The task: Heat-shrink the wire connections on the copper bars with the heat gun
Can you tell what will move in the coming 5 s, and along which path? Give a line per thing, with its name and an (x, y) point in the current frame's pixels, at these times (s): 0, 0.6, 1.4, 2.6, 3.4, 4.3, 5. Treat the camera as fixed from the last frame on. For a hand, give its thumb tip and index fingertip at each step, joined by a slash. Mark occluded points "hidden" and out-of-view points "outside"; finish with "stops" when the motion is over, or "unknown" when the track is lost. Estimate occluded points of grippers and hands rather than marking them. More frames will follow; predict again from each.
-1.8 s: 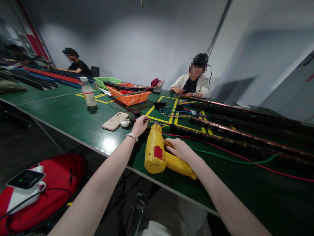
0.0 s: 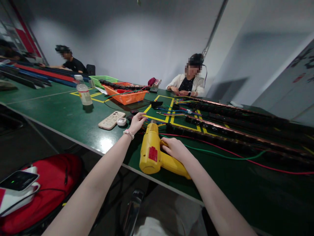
yellow heat gun: (156, 154) (151, 151) (164, 152) (151, 148) (167, 153) (148, 147) (166, 152)
right hand: (162, 146)/(161, 145) (157, 144)/(156, 142) (170, 145)/(168, 143) (157, 142)/(156, 141) (171, 146)/(173, 149) (155, 141)/(159, 141) (171, 145)/(174, 149)

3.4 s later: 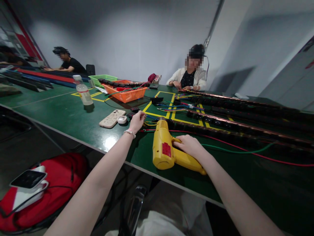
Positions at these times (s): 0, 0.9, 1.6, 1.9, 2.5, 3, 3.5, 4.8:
yellow heat gun: (168, 149) (149, 144) (168, 148) (168, 148) (159, 147) (149, 142) (159, 146) (150, 142)
right hand: (172, 142)/(175, 145) (156, 137)/(160, 138) (172, 141)/(176, 145) (173, 142)/(176, 144) (165, 140)/(167, 141) (156, 138)/(160, 136) (165, 140)/(168, 141) (155, 137)/(160, 135)

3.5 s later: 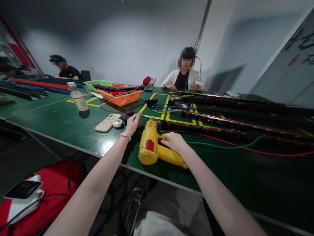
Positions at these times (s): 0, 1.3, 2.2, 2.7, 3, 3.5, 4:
yellow heat gun: (154, 147) (145, 143) (159, 149) (160, 149) (153, 146) (142, 143) (149, 146)
right hand: (160, 141)/(163, 141) (150, 138)/(155, 136) (164, 141)/(168, 144) (164, 142)/(167, 145) (159, 140)/(161, 142) (148, 138)/(153, 137) (155, 139)/(159, 141)

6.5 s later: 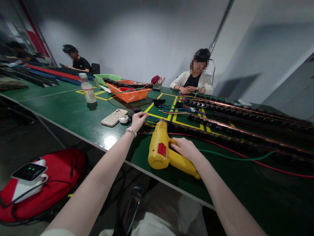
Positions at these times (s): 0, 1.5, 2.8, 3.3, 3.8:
yellow heat gun: (164, 149) (163, 148) (149, 142) (162, 149) (161, 149)
left hand: (148, 115)/(149, 116) (146, 114)/(149, 114) (142, 112)/(148, 113) stops
right hand: (170, 144)/(172, 146) (169, 143)/(171, 145) (157, 136)/(159, 137) (169, 143)/(171, 145) (168, 142)/(170, 144)

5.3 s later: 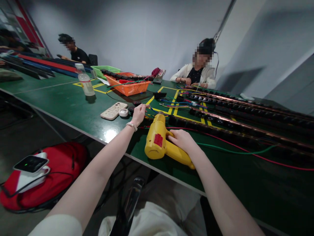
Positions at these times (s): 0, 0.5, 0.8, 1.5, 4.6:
yellow heat gun: (161, 141) (147, 136) (151, 139) (186, 166) (211, 183)
black-wrapped copper bar with wires: (245, 127) (245, 127) (245, 127) (245, 127) (296, 108)
left hand: (145, 104)/(150, 107) (144, 103)/(149, 107) (144, 103)/(148, 107) (147, 113)/(147, 114) (206, 103)/(204, 83)
right hand: (169, 136)/(170, 138) (153, 132)/(158, 129) (159, 133)/(162, 133) (191, 154)/(194, 157) (224, 172)/(225, 171)

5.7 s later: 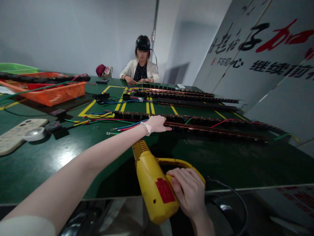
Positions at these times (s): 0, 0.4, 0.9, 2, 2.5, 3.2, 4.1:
yellow heat gun: (157, 182) (160, 179) (164, 175) (161, 162) (164, 161) (123, 174) (161, 160)
black-wrapped copper bar with wires: (199, 130) (199, 132) (202, 136) (195, 137) (195, 137) (197, 136) (193, 136)
left hand: (173, 129)/(164, 124) (174, 123)/(170, 126) (118, 142)/(119, 139) (112, 131)/(115, 133) (113, 132)/(110, 137) (112, 130)/(107, 137) (107, 123)/(104, 131)
right hand: (174, 177)/(167, 176) (180, 174)/(173, 171) (186, 174)/(178, 172) (180, 166)/(178, 162) (187, 167)/(184, 166) (147, 169)/(147, 172) (183, 167)/(181, 164)

